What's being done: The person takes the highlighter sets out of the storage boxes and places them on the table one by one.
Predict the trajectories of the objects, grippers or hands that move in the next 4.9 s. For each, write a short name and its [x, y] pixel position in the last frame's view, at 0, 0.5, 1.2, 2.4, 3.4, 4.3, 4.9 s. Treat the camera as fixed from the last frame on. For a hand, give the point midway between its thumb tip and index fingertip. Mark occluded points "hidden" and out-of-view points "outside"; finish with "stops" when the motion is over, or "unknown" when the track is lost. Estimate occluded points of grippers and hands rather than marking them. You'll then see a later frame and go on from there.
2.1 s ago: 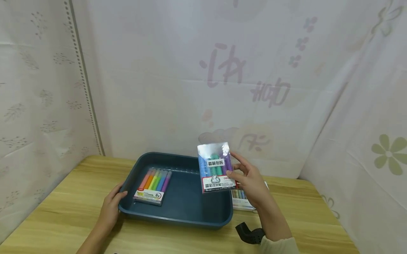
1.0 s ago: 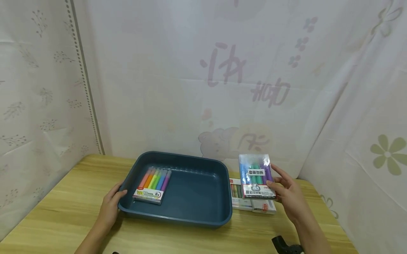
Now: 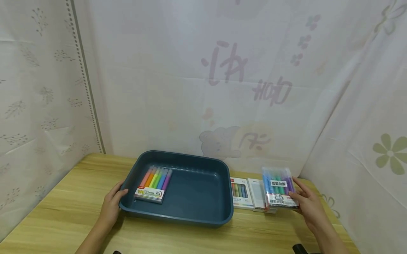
clear pack of blue, green and purple highlighters: [279, 187] [284, 191] [288, 193] [283, 196] stops
right hand: [299, 185] [304, 188] [309, 190] [300, 193] [299, 196] [296, 198] [299, 196]

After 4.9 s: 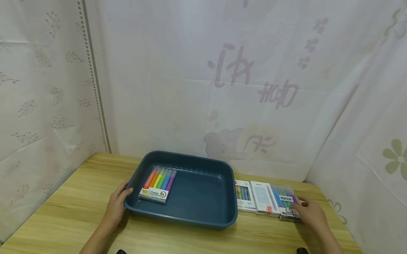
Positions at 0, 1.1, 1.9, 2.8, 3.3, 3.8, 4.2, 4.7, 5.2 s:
right hand: [304, 200] [263, 184] [227, 177] [204, 174] [196, 173] [191, 170] [189, 171] [182, 170] [180, 169]

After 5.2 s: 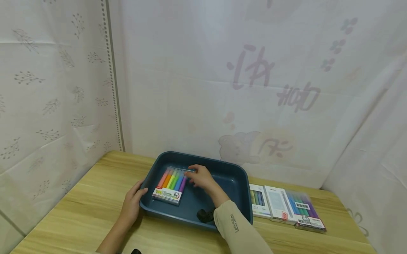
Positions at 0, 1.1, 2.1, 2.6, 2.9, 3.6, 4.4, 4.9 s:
clear pack of six rainbow highlighters: [171, 185] [171, 185] [170, 191] [168, 194] [167, 194] [167, 193] [165, 190] [164, 190]
right hand: [193, 171] [191, 177] [189, 185] [186, 186] [184, 187] [183, 183] stops

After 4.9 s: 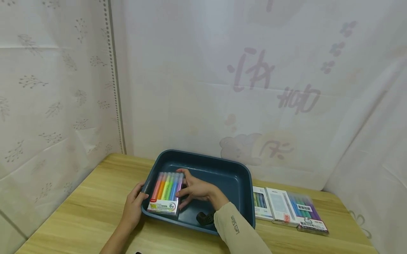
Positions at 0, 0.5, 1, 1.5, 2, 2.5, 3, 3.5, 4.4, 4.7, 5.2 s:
clear pack of six rainbow highlighters: [166, 192] [165, 190] [170, 185] [181, 179] [193, 178] [213, 176] [231, 179] [246, 183] [280, 187] [295, 190] [314, 192]
right hand: [182, 183] [180, 181] [186, 177] [197, 170] [211, 167] [233, 166] [254, 169] [269, 175] [304, 181] [320, 184] [339, 186]

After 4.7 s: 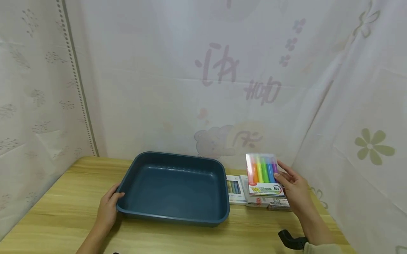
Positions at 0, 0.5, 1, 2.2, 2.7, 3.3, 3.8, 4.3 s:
clear pack of six rainbow highlighters: [264, 175] [281, 175] [292, 181] [299, 188] [299, 192] stops
right hand: [285, 167] [301, 167] [311, 173] [319, 180] [318, 182] [313, 184] [312, 186] [311, 188]

